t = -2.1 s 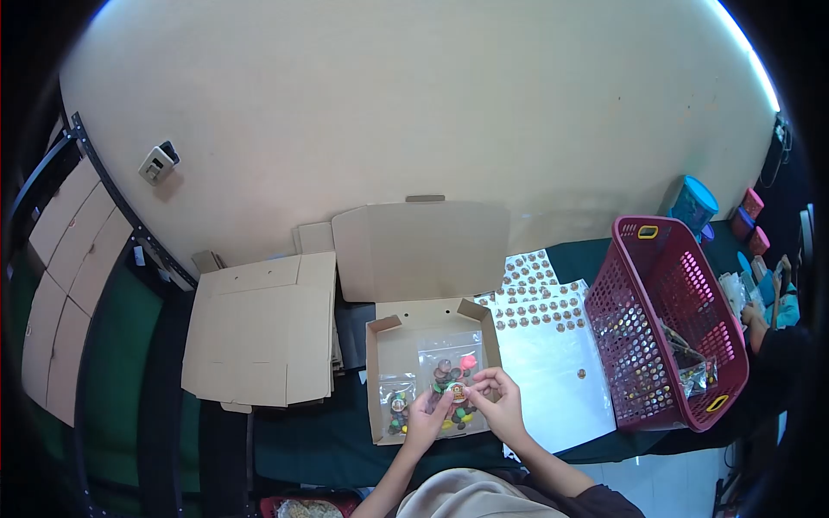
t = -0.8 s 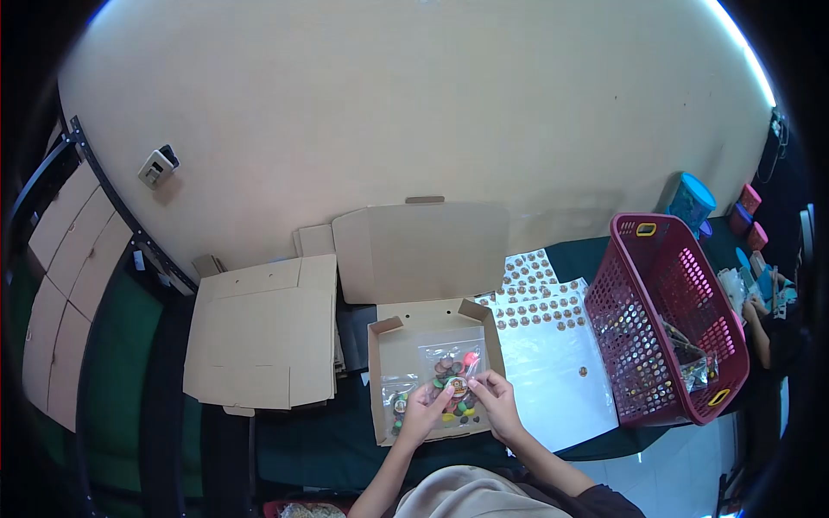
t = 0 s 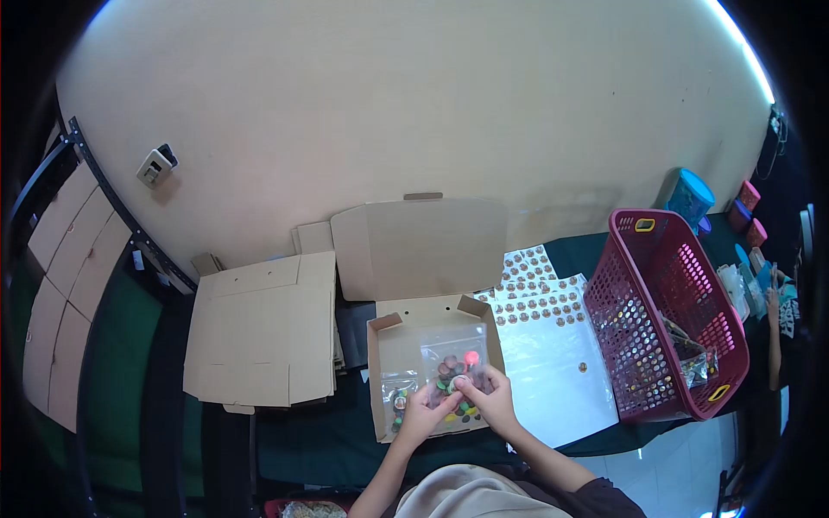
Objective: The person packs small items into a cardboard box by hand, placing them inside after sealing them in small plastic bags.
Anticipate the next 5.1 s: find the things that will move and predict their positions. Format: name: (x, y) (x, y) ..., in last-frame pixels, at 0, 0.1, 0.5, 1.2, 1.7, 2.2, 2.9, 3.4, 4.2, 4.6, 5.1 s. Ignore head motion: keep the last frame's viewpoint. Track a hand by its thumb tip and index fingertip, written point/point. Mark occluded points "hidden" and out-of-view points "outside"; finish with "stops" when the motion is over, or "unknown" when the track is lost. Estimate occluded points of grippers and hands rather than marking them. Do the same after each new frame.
clear zip bag of colorful candies: (456, 372) (460, 370) (455, 377) (457, 376) (459, 382) (453, 392) (430, 392) (435, 387) (435, 373) (423, 380) (431, 348)
round logo sticker: (460, 382) (462, 380) (462, 383) (462, 387) (461, 388) (452, 407) hidden hidden hidden hidden (440, 357)
left hand: (458, 397)/(456, 382) (460, 397)/(459, 382) (453, 389)/(453, 381) (456, 393)/(457, 384) (454, 392)/(453, 390) (428, 378)/(428, 376) (416, 370)/(413, 373) (415, 368)/(401, 354) (431, 363)/(432, 360) (408, 349)/(408, 353) (437, 375)/(432, 355)
right hand: (460, 382)/(465, 381) (462, 379)/(465, 375) (458, 385)/(459, 376) (464, 380)/(462, 375) (465, 391)/(465, 374) (459, 408)/(460, 385) (454, 385)/(461, 383) (468, 377)/(476, 377) (452, 376)/(460, 370) (457, 378)/(463, 375) (466, 357)/(465, 340)

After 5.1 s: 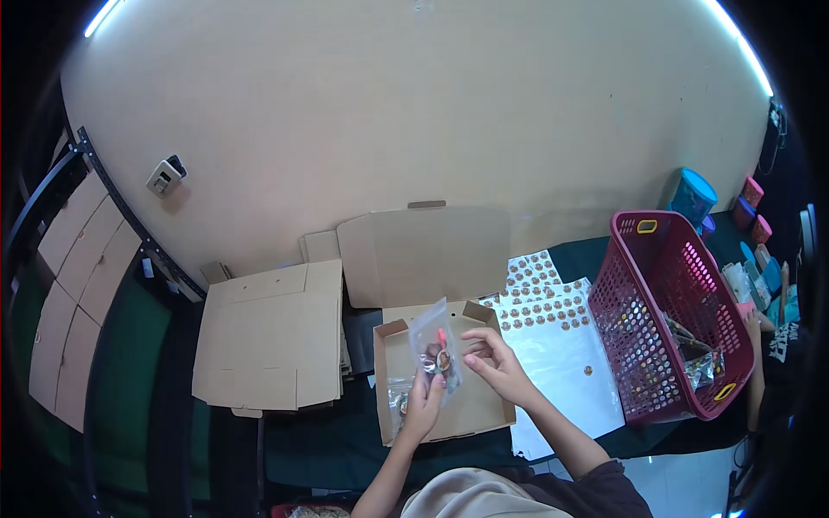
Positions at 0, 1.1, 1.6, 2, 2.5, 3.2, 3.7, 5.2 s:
clear zip bag of colorful candies: (435, 352) (433, 406) (432, 407) (441, 404) stops
clear zip bag of colorful candies: hidden hidden hidden hidden hidden hidden (680, 266) (482, 379)
round logo sticker: (443, 360) (431, 408) stops
left hand: (440, 378)/(435, 359) (423, 424)/(407, 402) (425, 427)/(411, 404) (448, 407)/(432, 387) (460, 402)/(455, 384) (461, 404)/(459, 390) (478, 403)/(476, 391) (478, 389)/(493, 399)
right hand: (467, 358)/(466, 342) (435, 410)/(435, 412) (476, 399)/(482, 397) (682, 299)/(681, 296) (648, 378)/(651, 373) (645, 363)/(648, 361) (686, 277)/(685, 271) (494, 384)/(497, 405)

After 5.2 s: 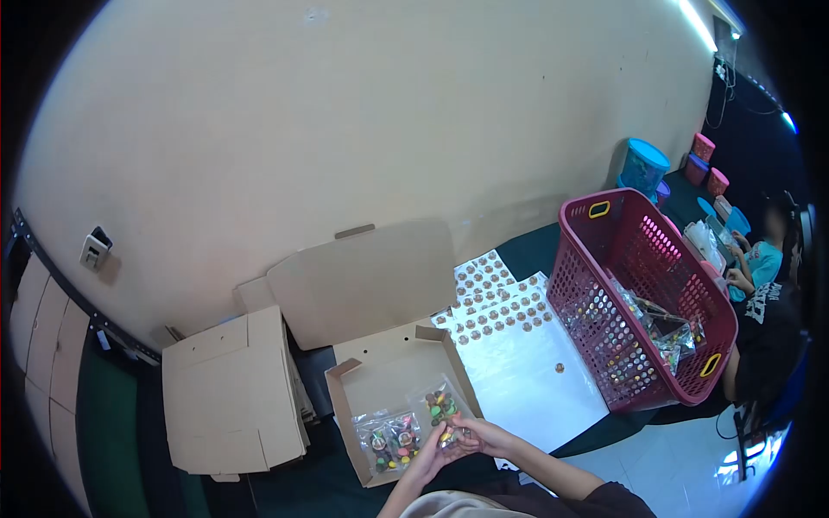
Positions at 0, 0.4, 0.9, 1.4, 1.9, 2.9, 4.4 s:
clear zip bag of colorful candies: (443, 413) (406, 400) (390, 408) (408, 402) (414, 407) (419, 430) (412, 428)
round logo sticker: hidden hidden hidden (518, 323) (422, 419) (421, 439) (419, 439)
left hand: (441, 423)/(460, 429) (406, 413)/(413, 411) (392, 416)/(393, 414) (409, 415)/(410, 408) (413, 421)/(414, 410) (421, 442)/(421, 427) (416, 448)/(414, 437)
right hand: (456, 417)/(464, 437) (483, 360)/(476, 367) (526, 326)/(530, 324) (519, 324)/(520, 324) (433, 418)/(430, 408) (433, 440)/(440, 433) (422, 439)/(431, 426)

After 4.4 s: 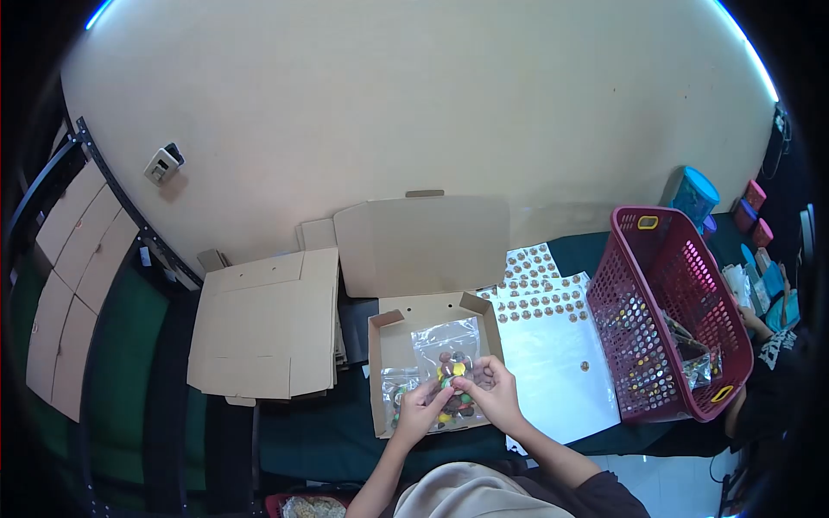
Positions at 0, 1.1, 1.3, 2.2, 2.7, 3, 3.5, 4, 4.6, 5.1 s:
clear zip bag of colorful candies: (451, 370) (458, 375) (457, 373) (444, 380) (443, 386) (439, 394) (416, 391) (452, 353) (424, 397) (417, 392)
left hand: (449, 392)/(449, 383) (451, 382)/(456, 380) (451, 381)/(456, 375) (421, 365)/(428, 367) (443, 381)/(443, 378) (435, 385)/(435, 384) (398, 360)/(397, 366) (439, 391)/(430, 373) (411, 367)/(414, 372) (399, 356)/(401, 363)
right hand: (459, 381)/(470, 371) (461, 383)/(468, 370) (463, 389)/(469, 376) (455, 398)/(464, 369) (453, 388)/(458, 378) (446, 386)/(449, 382) (440, 395)/(440, 394) (457, 381)/(459, 381) (446, 389)/(454, 383) (446, 391)/(453, 389)

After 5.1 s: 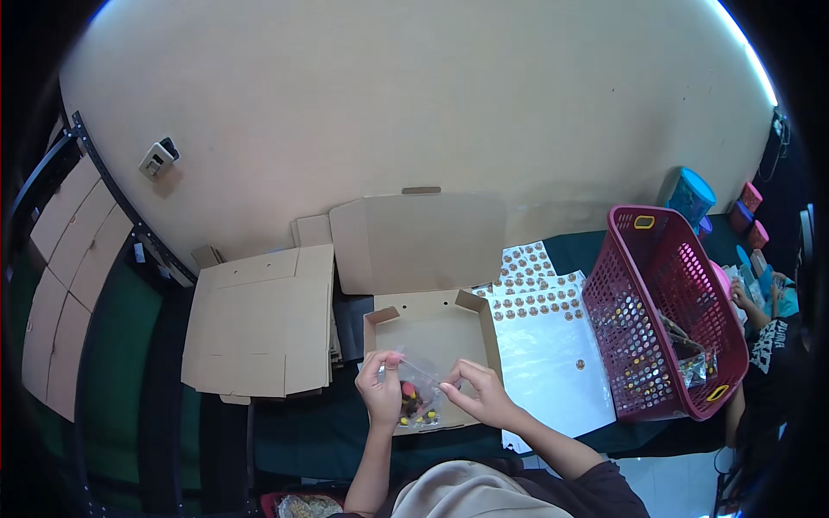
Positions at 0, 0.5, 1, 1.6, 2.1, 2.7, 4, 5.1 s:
clear zip bag of colorful candies: (414, 390) (427, 367) (441, 389) (444, 374) (454, 382) (439, 396) stops
left hand: (397, 354)/(398, 361) (437, 376)/(425, 350) (423, 382)/(435, 378) (443, 388)/(449, 386) (447, 400)/(447, 397) (418, 420)/(412, 387) (449, 426)/(449, 416) (581, 395)/(580, 393)
right hand: (444, 389)/(451, 388) (445, 385)/(444, 362) (469, 375)/(462, 381) (465, 393)/(460, 390) (457, 387)/(451, 382) (450, 399)/(461, 375) (693, 388)/(686, 407) (647, 343)/(646, 336)

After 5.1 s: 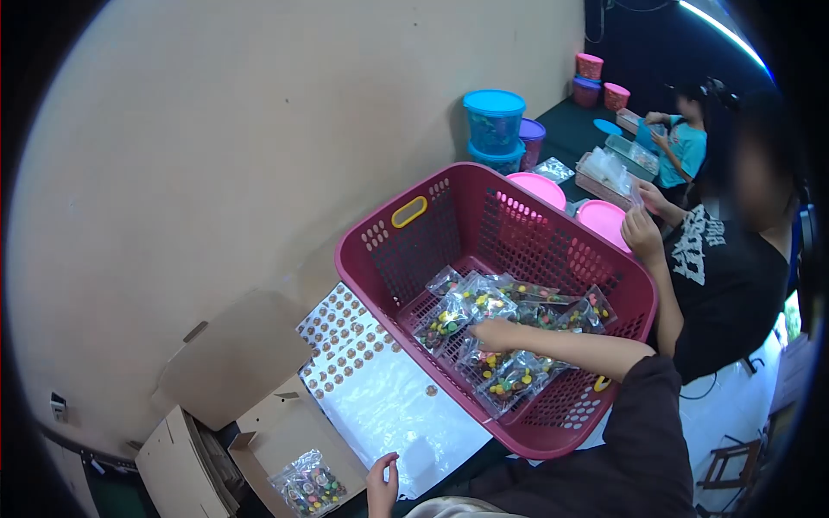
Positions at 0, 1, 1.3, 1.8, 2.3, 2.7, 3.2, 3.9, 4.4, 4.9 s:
clear zip bag of colorful candies: hidden (362, 458) (315, 479) (285, 501) (291, 495) (291, 505) (260, 484) (265, 473) stops
left hand: (395, 463)/(397, 458) (341, 494)/(352, 467) (318, 497)/(321, 488) outside/(299, 512) outside/(298, 509) (285, 508)/(289, 498) (257, 487)/(259, 482) (262, 476)/(266, 473) (268, 474)/(271, 469) (268, 472)/(271, 470)
right hand: (478, 349)/(477, 339) (384, 471)/(384, 462) (320, 484)/(317, 472) (280, 501)/(279, 491) (294, 495)/(294, 496) outside/(298, 514) (363, 401)/(364, 400) (399, 348)/(401, 342) stops

